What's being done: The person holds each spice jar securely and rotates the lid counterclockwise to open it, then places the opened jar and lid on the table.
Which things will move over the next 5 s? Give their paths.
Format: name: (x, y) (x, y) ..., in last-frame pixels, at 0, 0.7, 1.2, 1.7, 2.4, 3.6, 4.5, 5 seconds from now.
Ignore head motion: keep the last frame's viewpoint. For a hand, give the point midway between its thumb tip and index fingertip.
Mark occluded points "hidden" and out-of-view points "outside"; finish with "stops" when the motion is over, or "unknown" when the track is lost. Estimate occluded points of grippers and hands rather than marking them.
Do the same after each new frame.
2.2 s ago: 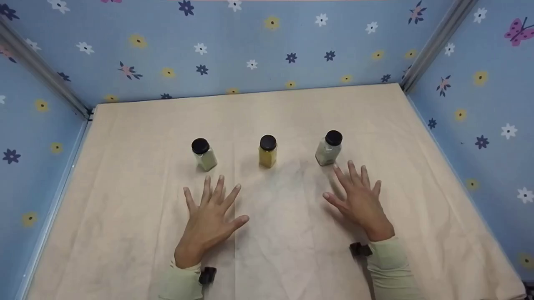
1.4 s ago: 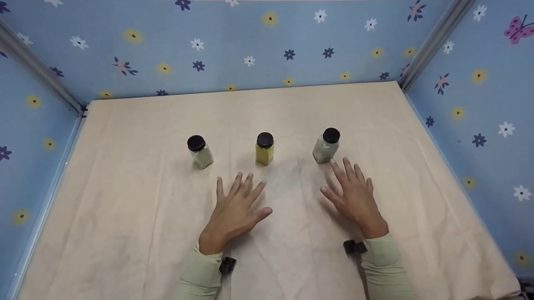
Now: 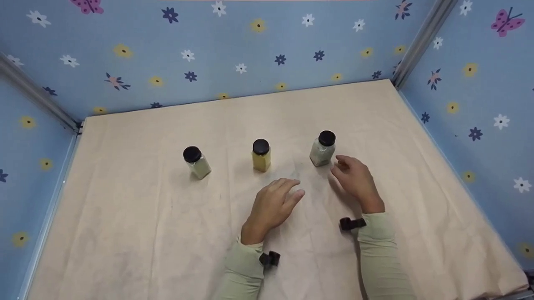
left hand: (295, 184) (301, 175) (304, 169) (303, 158) (309, 152) (314, 132) stops
right hand: (329, 158) (323, 155) (324, 150) stops

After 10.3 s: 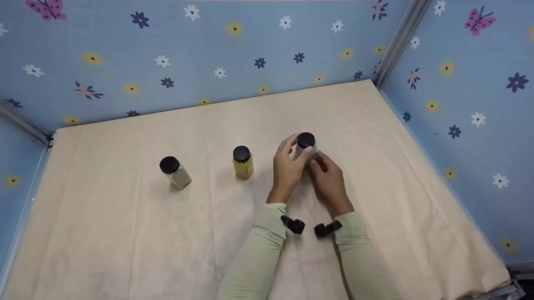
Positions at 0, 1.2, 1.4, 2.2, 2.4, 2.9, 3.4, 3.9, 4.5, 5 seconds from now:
black lid of the pale green spice jar: (306, 140) (293, 164) (294, 167) (293, 176) (294, 178) (294, 181) (297, 188) (301, 193) stops
left hand: (300, 136) (289, 161) (289, 164) (290, 171) (291, 173) (290, 176) (294, 183) (297, 188) stops

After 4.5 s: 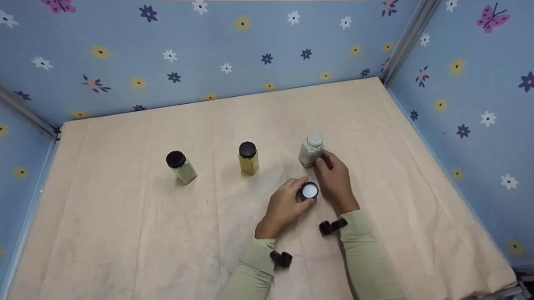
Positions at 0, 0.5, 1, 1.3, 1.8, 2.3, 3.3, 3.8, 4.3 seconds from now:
left hand: (304, 184) (305, 186) (304, 185) (303, 185) (302, 186) (301, 187) (280, 179) (248, 172) (233, 166)

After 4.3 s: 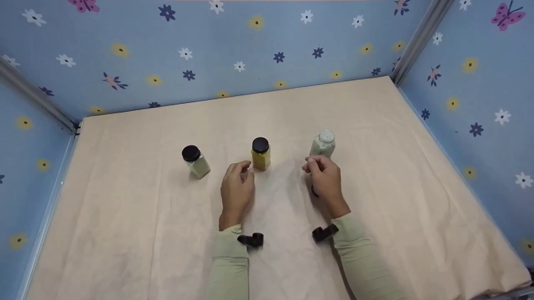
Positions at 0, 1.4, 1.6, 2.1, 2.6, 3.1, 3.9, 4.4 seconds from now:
left hand: (246, 162) (245, 162) (245, 162) (237, 150) (240, 145) (245, 145) (249, 142) (249, 142)
right hand: (302, 156) (265, 148) stops

